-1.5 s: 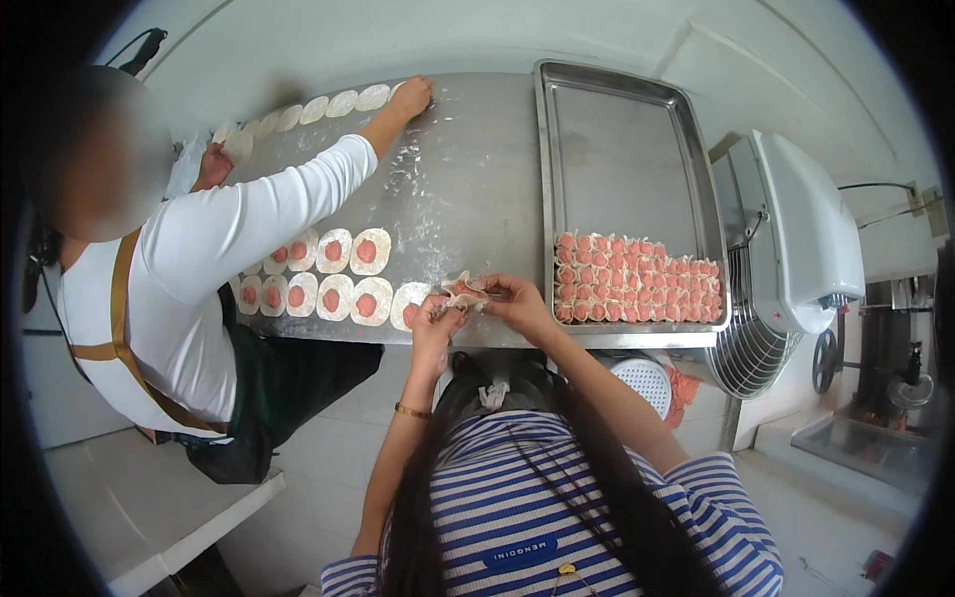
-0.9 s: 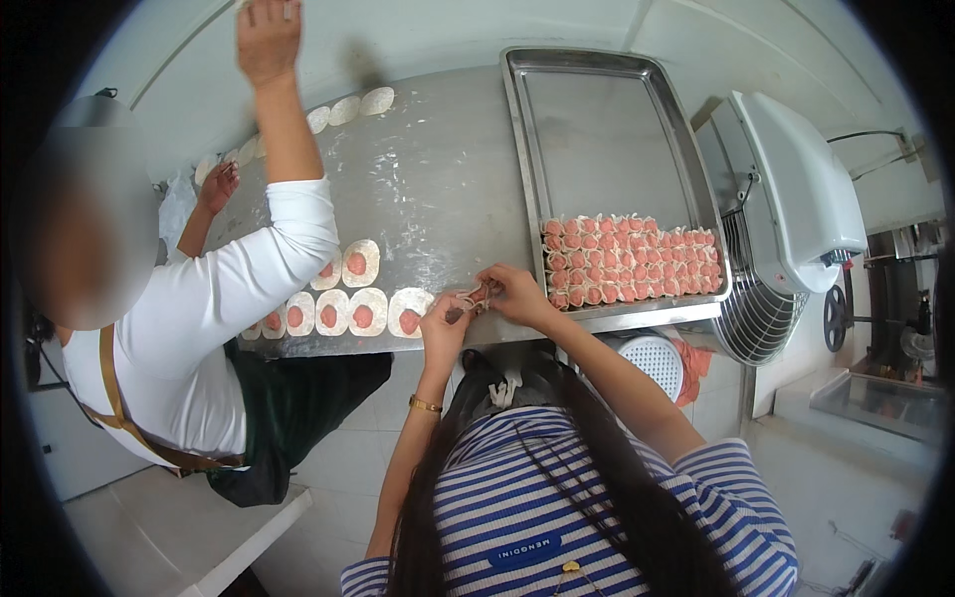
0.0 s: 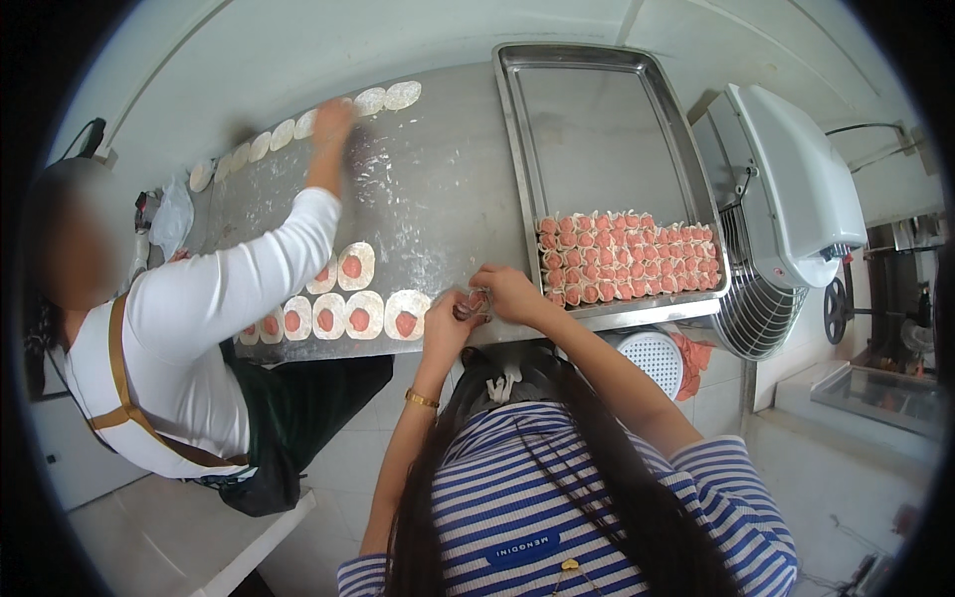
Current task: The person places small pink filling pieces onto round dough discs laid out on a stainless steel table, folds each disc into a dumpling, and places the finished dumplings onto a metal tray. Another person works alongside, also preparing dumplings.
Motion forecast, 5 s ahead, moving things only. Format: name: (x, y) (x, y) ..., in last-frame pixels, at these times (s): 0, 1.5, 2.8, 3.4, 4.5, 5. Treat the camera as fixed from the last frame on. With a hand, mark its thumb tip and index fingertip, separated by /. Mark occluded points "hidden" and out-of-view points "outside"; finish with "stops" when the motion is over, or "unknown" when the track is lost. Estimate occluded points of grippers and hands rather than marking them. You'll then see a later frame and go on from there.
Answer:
dumpling with pink filling: (472, 304) (477, 290) (655, 217) stops
dough disc with pink filling: (355, 266) (355, 266) (364, 252) (433, 246) (469, 281) (458, 277)
left hand: (481, 315)/(466, 305) (378, 290)/(368, 288) (341, 264)/(346, 258) (410, 256)/(414, 248) (453, 295)/(452, 277) (451, 289)/(445, 285)
right hand: (482, 300)/(478, 290) (484, 305)/(472, 294) (660, 223)/(645, 209) (663, 221)/(647, 208) (485, 277)/(478, 268) (475, 283)/(467, 268)

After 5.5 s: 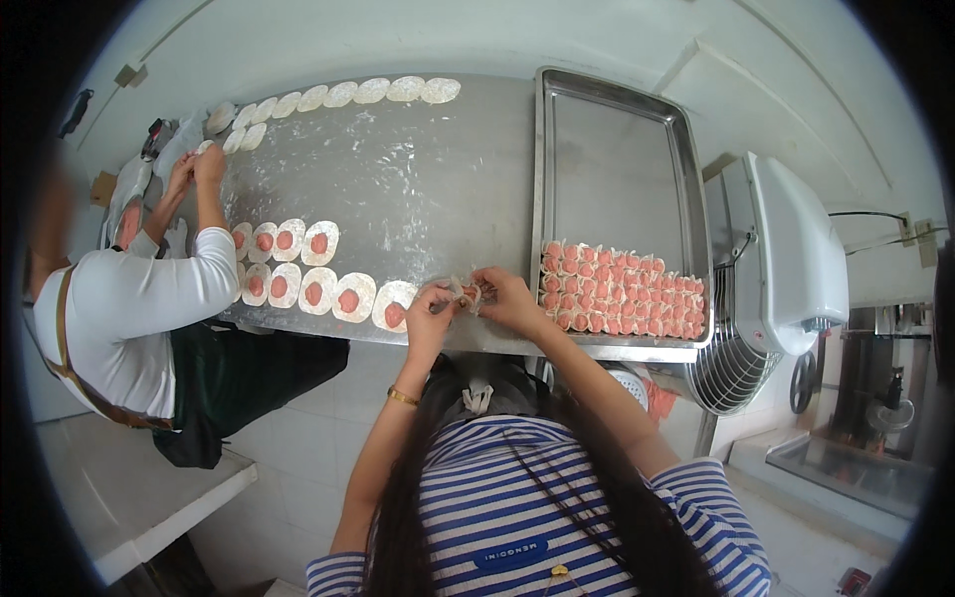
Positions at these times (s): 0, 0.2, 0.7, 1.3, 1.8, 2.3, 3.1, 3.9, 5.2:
dough disc with pink filling: (467, 296) (470, 299) (472, 302) (474, 303) (473, 302) (474, 299) (473, 289) (666, 255) (650, 255)
dough disc with pink filling: (319, 243) (319, 243) (319, 243) (319, 243) (319, 243) (319, 243) (319, 243) (308, 240) (443, 249)
left hand: (454, 303)/(450, 294) (464, 310)/(457, 301) (470, 313)/(459, 301) (474, 315)/(462, 303) (470, 312)/(461, 299) (471, 309)/(465, 293) (375, 278)/(369, 275) (292, 241)/(295, 238) (409, 249)/(426, 238)
right hand: (478, 299)/(474, 277) (478, 299)/(472, 283) (481, 300)/(477, 290) (480, 303)/(473, 295) (487, 300)/(476, 289) (490, 301)/(479, 287) (482, 296)/(468, 282) (670, 261)/(668, 245) (656, 260)/(646, 240)

